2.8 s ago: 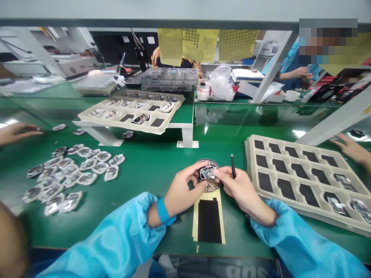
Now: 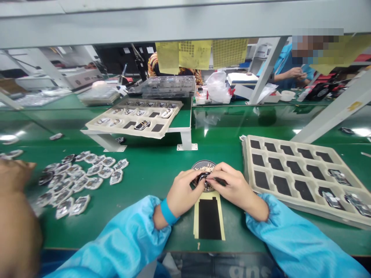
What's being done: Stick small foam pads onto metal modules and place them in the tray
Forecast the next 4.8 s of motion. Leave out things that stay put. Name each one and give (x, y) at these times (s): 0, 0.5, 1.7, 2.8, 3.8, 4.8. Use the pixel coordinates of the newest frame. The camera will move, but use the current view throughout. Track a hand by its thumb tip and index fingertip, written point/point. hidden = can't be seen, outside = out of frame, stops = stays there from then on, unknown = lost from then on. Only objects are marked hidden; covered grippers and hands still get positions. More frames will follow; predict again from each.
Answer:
black tweezers: (219, 181) (215, 171) (222, 180) (230, 179) (227, 177) (341, 163)
dark watch casing: (203, 178) (171, 152) (139, 140) stops
small metal circuit module: (203, 178) (171, 152) hidden (137, 141) stops
white watch casing: hidden hidden (205, 153) (204, 187) (202, 183) (202, 188)
left hand: (203, 179)/(207, 174) (172, 151)/(170, 147) (213, 155)/(207, 148) (206, 183)/(204, 180) (205, 184)/(202, 176) (210, 189)/(203, 182)
right hand: (211, 180)/(207, 177) (213, 172)/(211, 173) (217, 186)/(214, 183) (220, 185)/(217, 179) (221, 184)/(219, 181) (317, 171)/(295, 171)

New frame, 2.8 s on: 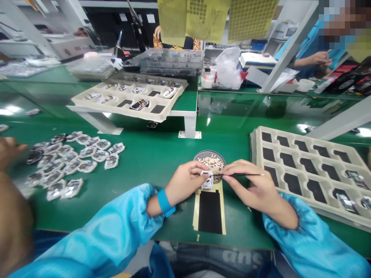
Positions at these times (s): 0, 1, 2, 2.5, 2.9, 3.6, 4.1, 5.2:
black tweezers: (241, 175) (237, 171) outside (287, 163) (225, 161) (227, 162) (228, 164) (226, 159)
white watch casing: (207, 180) (206, 175) (205, 181) (207, 181) (196, 168) (204, 168) (207, 169) (211, 167)
small metal circuit module: hidden hidden hidden hidden (202, 168) (206, 167) (207, 168) (212, 167)
left hand: (211, 176)/(207, 171) (209, 177)/(206, 167) (216, 183)/(206, 173) (217, 181)/(210, 173) (198, 156)/(202, 160) (205, 171)/(207, 157) (211, 176)/(209, 160) unknown
right hand: (227, 179)/(226, 173) (228, 179)/(226, 176) (355, 175)/(317, 171) unknown

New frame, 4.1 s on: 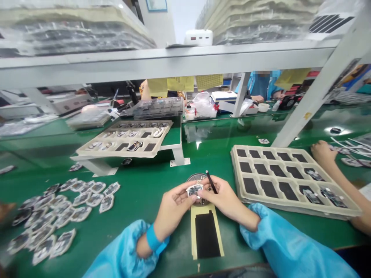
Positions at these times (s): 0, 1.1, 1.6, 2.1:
right hand: (196, 195)/(200, 186) (201, 195)/(200, 189) (203, 190)/(198, 186) (197, 185)/(196, 186)

